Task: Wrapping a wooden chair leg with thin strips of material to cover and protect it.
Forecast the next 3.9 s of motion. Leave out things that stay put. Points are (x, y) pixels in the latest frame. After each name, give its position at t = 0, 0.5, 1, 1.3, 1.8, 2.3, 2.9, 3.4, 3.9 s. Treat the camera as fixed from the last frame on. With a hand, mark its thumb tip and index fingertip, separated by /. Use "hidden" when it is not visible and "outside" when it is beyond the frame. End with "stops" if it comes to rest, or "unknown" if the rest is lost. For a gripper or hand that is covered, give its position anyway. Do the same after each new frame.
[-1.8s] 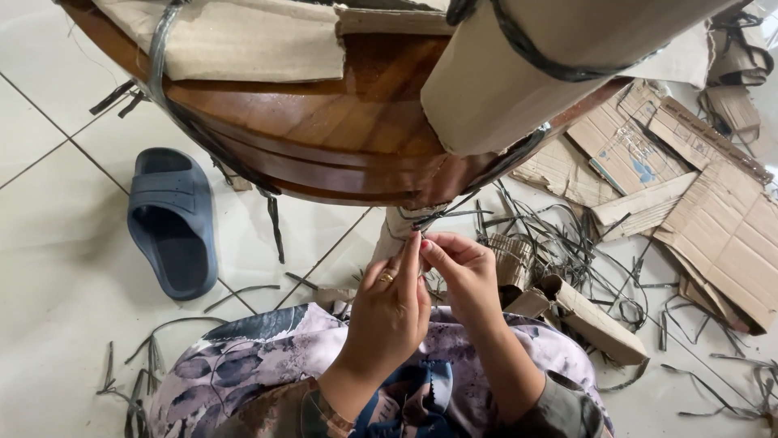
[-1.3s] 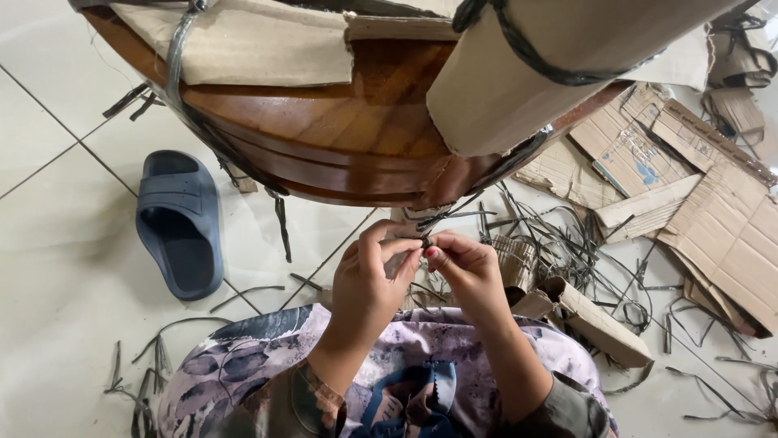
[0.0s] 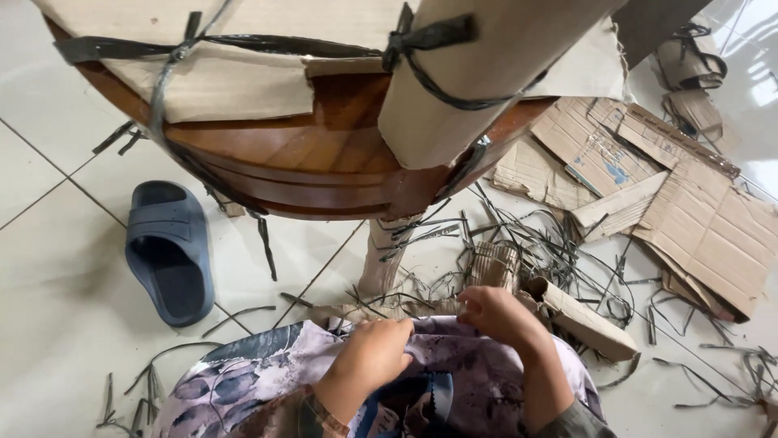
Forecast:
black plastic tying strip: hidden hidden hidden hidden (500, 230) (438, 311) (409, 293) (394, 262) (381, 292)
left hand: (403, 354)/(397, 342) (420, 361)/(423, 346) (457, 372)/(469, 354) (472, 369)/(489, 361) (463, 365)/(481, 360) (477, 309)/(462, 290) (348, 302)/(344, 293) (362, 252)/(361, 237) (339, 296)/(343, 297)
right hand: (461, 319)/(458, 307) (468, 326)/(455, 312) (512, 293)/(509, 281) (509, 293)/(508, 278) (504, 262)/(501, 253) (487, 303)/(483, 298) (488, 262)/(487, 259) (423, 247)/(421, 248) (409, 266)/(406, 263)

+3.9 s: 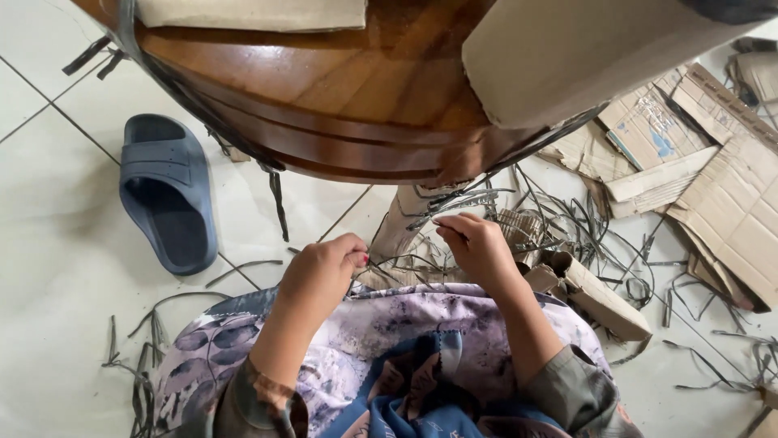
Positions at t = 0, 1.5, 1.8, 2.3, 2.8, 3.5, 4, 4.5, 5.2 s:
black plastic tying strip: (401, 253) (415, 228) (413, 240) (415, 252) (406, 250) (425, 226) (424, 245) stops
left hand: (363, 256)/(367, 257) (418, 232)/(405, 229) (401, 247)/(399, 223) (406, 251)/(413, 260) (368, 250)/(374, 258) (416, 235)/(423, 234) (423, 230)/(420, 229) (428, 230)/(425, 229) (429, 239)/(423, 231)
right hand: (438, 229)/(435, 225) (416, 247)/(411, 247) (427, 250)/(421, 251) (423, 259)/(421, 253) (427, 234)/(425, 237) (436, 223)/(441, 218) (434, 261)/(432, 256) (429, 257)/(429, 265) (433, 248)/(427, 254)

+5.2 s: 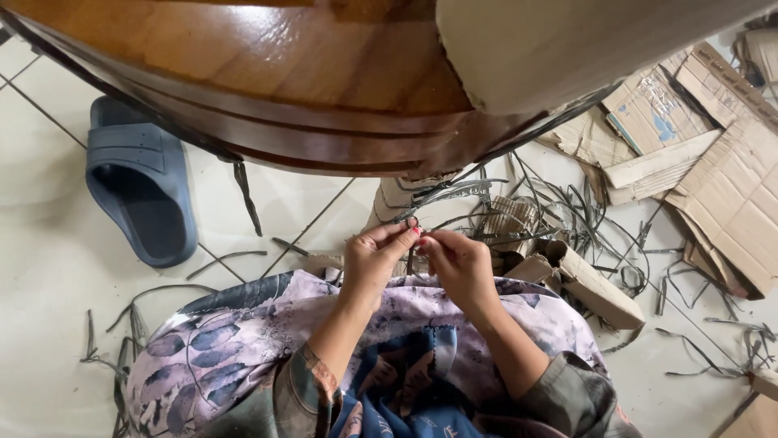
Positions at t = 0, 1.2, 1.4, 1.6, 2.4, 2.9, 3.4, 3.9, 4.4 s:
black plastic tying strip: (415, 231) (412, 225) (412, 226) (409, 224) (408, 209) stops
black plastic tying strip: hidden hidden hidden hidden hidden hidden (498, 239) (471, 218) (449, 199)
left hand: (419, 230)/(413, 222) (408, 230)/(406, 224) (405, 235)/(403, 229) (399, 233)/(401, 235) (438, 268)/(420, 267) (477, 308)/(453, 292) (492, 328)/(474, 323) (495, 338)/(438, 330) (381, 287)/(326, 278)
right hand: (423, 240)/(417, 246) (411, 240)/(407, 233) (413, 227)/(413, 230) (418, 218)/(419, 225) (428, 279)/(436, 270) (491, 294)/(492, 268) (500, 262)/(498, 265) (483, 240)/(482, 224) (454, 210)/(454, 201)

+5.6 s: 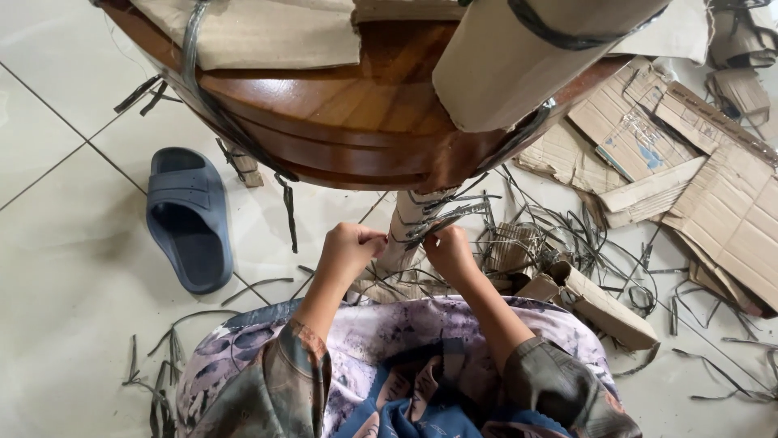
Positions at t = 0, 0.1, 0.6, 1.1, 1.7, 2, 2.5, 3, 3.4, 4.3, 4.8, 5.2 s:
black plastic tying strip: (404, 242) (402, 244) (415, 267) (416, 281) (420, 263) (416, 258) (420, 255) (416, 257) (405, 260) (400, 267) (409, 278) (415, 270)
left hand: (377, 241)/(385, 235) (374, 251)/(381, 244) (401, 289)/(402, 290) (405, 273)/(419, 277) (409, 271)/(412, 268) (407, 266)/(407, 259) (408, 270)/(408, 268) (405, 269)/(405, 267) (402, 262)/(400, 259) (368, 258)/(381, 260) (416, 283)/(412, 283) (402, 279)/(401, 272)
right hand: (427, 235)/(427, 242) (426, 236)/(429, 244) (428, 278)/(423, 275) (423, 294)/(421, 290) (472, 274)/(468, 249) (451, 262)/(431, 258) (425, 257)/(427, 257) (485, 253)/(487, 226) (410, 269)/(404, 270) (413, 282)/(413, 275) (418, 283)/(415, 277) (425, 237)/(431, 239)

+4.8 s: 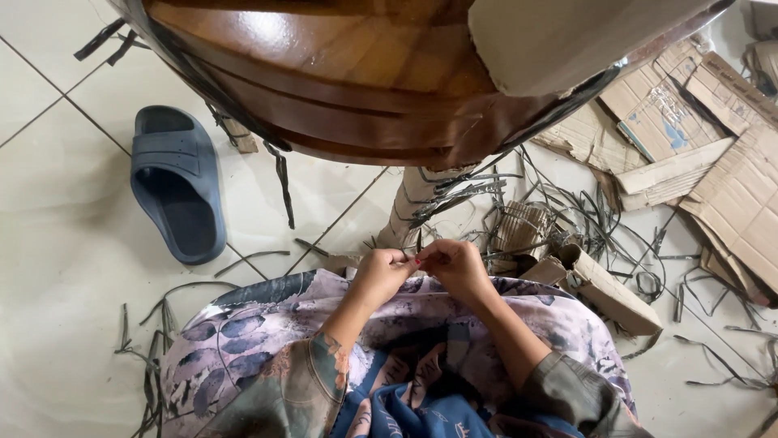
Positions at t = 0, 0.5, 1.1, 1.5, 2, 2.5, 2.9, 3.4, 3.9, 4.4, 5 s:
black plastic tying strip: (413, 258) (419, 249) (424, 234) (419, 243) (427, 242) (421, 252) (416, 250) (420, 250) (413, 245) stops
left hand: (421, 263)/(415, 263) (406, 260)/(404, 251) (411, 232)/(420, 247) (406, 236)/(409, 256) (420, 241)/(418, 243) (419, 238)/(417, 241) (419, 238)/(418, 242) (419, 247)/(415, 245) (420, 249)/(416, 247) (418, 247)/(416, 244) (418, 250)/(417, 240)
right hand: (422, 264)/(419, 257) (431, 215)/(438, 218) (439, 235)/(438, 229) (427, 217)/(430, 217) (442, 237)/(440, 228) (420, 258)/(420, 254) (426, 253)/(424, 250) (425, 250)/(421, 240) (417, 246)/(419, 236) (420, 241)/(420, 235) (423, 244)/(422, 238)

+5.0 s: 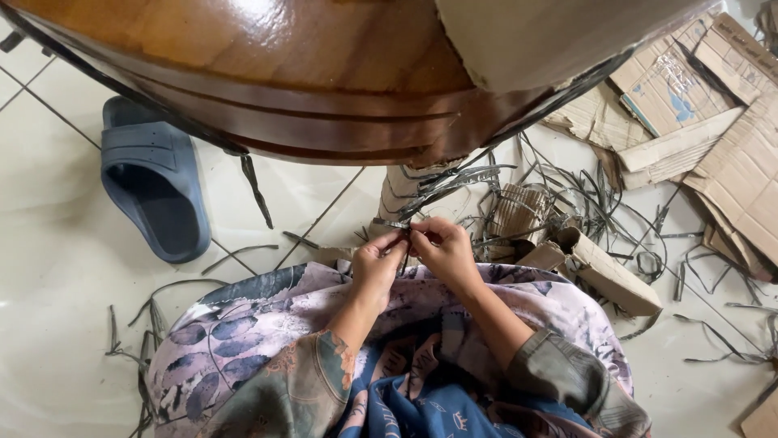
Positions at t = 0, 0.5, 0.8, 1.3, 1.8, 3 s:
left hand: (408, 242)/(407, 230) (402, 243)/(403, 228) (405, 240)/(408, 237) (407, 247)/(405, 232) (402, 250)/(401, 236) (445, 310)/(464, 291)
right hand: (414, 235)/(412, 229) (411, 235)/(412, 229) (409, 238)/(412, 234) (416, 233)/(412, 227) (419, 215)/(418, 217) (520, 250)/(494, 250)

